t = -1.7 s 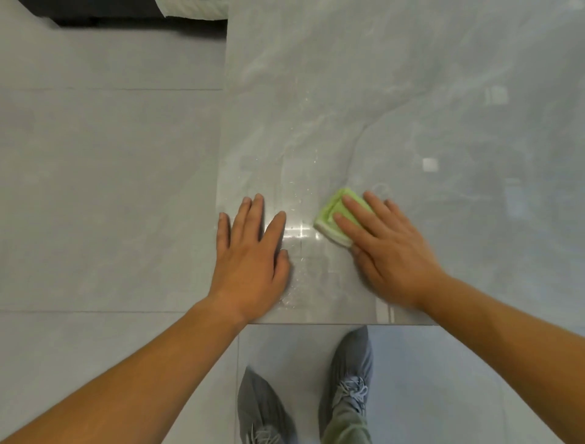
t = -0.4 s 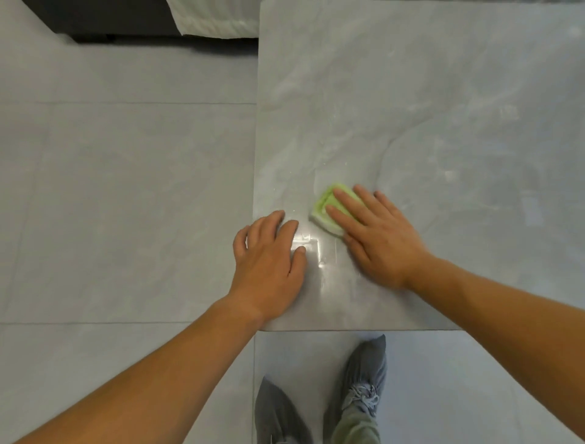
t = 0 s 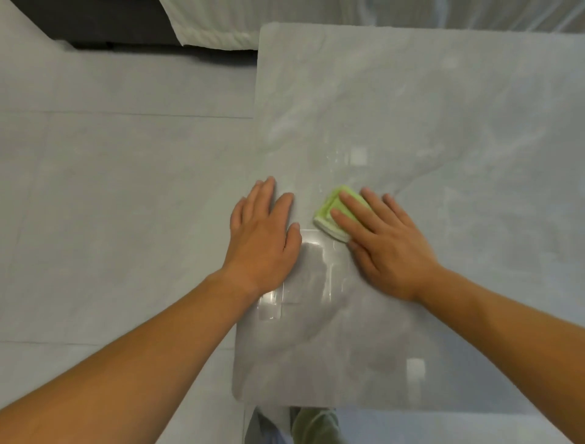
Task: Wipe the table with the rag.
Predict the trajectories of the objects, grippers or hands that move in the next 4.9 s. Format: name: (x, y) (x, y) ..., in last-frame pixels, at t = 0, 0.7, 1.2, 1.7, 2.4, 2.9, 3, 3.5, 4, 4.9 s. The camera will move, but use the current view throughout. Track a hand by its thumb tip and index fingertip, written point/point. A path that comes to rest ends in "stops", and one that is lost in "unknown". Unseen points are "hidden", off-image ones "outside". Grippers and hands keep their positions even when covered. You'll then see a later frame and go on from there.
folded green and white rag: (348, 220) (366, 126) (350, 87) (332, 53) (301, 63) (346, 68) (339, 86) (304, 82) (295, 82) (354, 108)
left hand: (293, 219)/(289, 193) (296, 117)/(291, 102) (297, 98)/(290, 73) (298, 102)/(288, 69) (294, 133)/(283, 102) (299, 138)/(284, 107) (301, 146)/(287, 115) (296, 161)/(285, 126) (294, 162)/(283, 128) (293, 172)/(279, 136)
right hand: (353, 238)/(338, 208) (357, 145)/(355, 112) (343, 104)/(340, 77) (335, 69)/(324, 48) (310, 77)/(294, 60) (343, 82)/(338, 59) (334, 106)/(327, 78) (308, 100)/(295, 77) (303, 96)/(284, 80) (349, 124)/(345, 98)

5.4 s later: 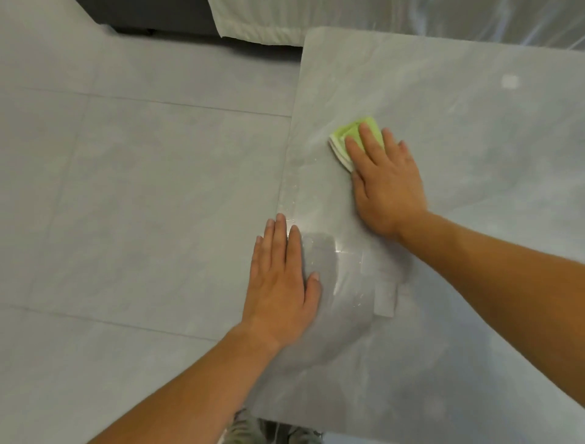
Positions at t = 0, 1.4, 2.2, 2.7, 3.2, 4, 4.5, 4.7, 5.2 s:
folded green and white rag: (363, 150) (334, 226) (300, 251) (337, 322) (346, 357) (278, 342) (297, 355) (351, 364) (501, 411)
left hand: (313, 269)/(290, 224) (304, 303)/(280, 254) (293, 351)/(264, 295) (286, 361)/(266, 303) (282, 367)/(265, 312) (317, 238)/(315, 208) (325, 249)/(319, 209) (338, 269)/(336, 238) (417, 362)/(415, 324)
right hand: (352, 171)/(346, 138) (342, 249)/(324, 219) (305, 276)/(290, 244) (345, 348)/(330, 311) (355, 389)/(340, 345) (276, 378)/(270, 330) (276, 390)/(290, 342) (335, 394)/(348, 352) (500, 423)/(530, 399)

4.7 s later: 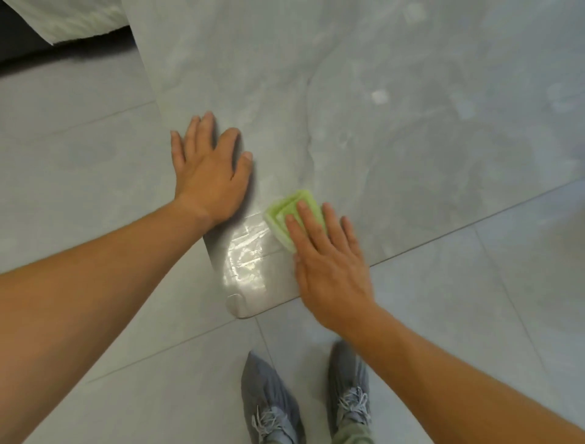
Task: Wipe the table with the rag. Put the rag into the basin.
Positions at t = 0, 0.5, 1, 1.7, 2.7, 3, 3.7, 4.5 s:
folded green and white rag: (300, 226) (420, 187) (423, 202) outside outside outside outside outside
left hand: (245, 152)/(236, 134) (338, 180)/(329, 161) (440, 156)/(408, 146) outside outside outside outside outside
right hand: (300, 257)/(293, 219) (421, 193)/(434, 166) (434, 212)/(448, 209) outside outside outside outside outside

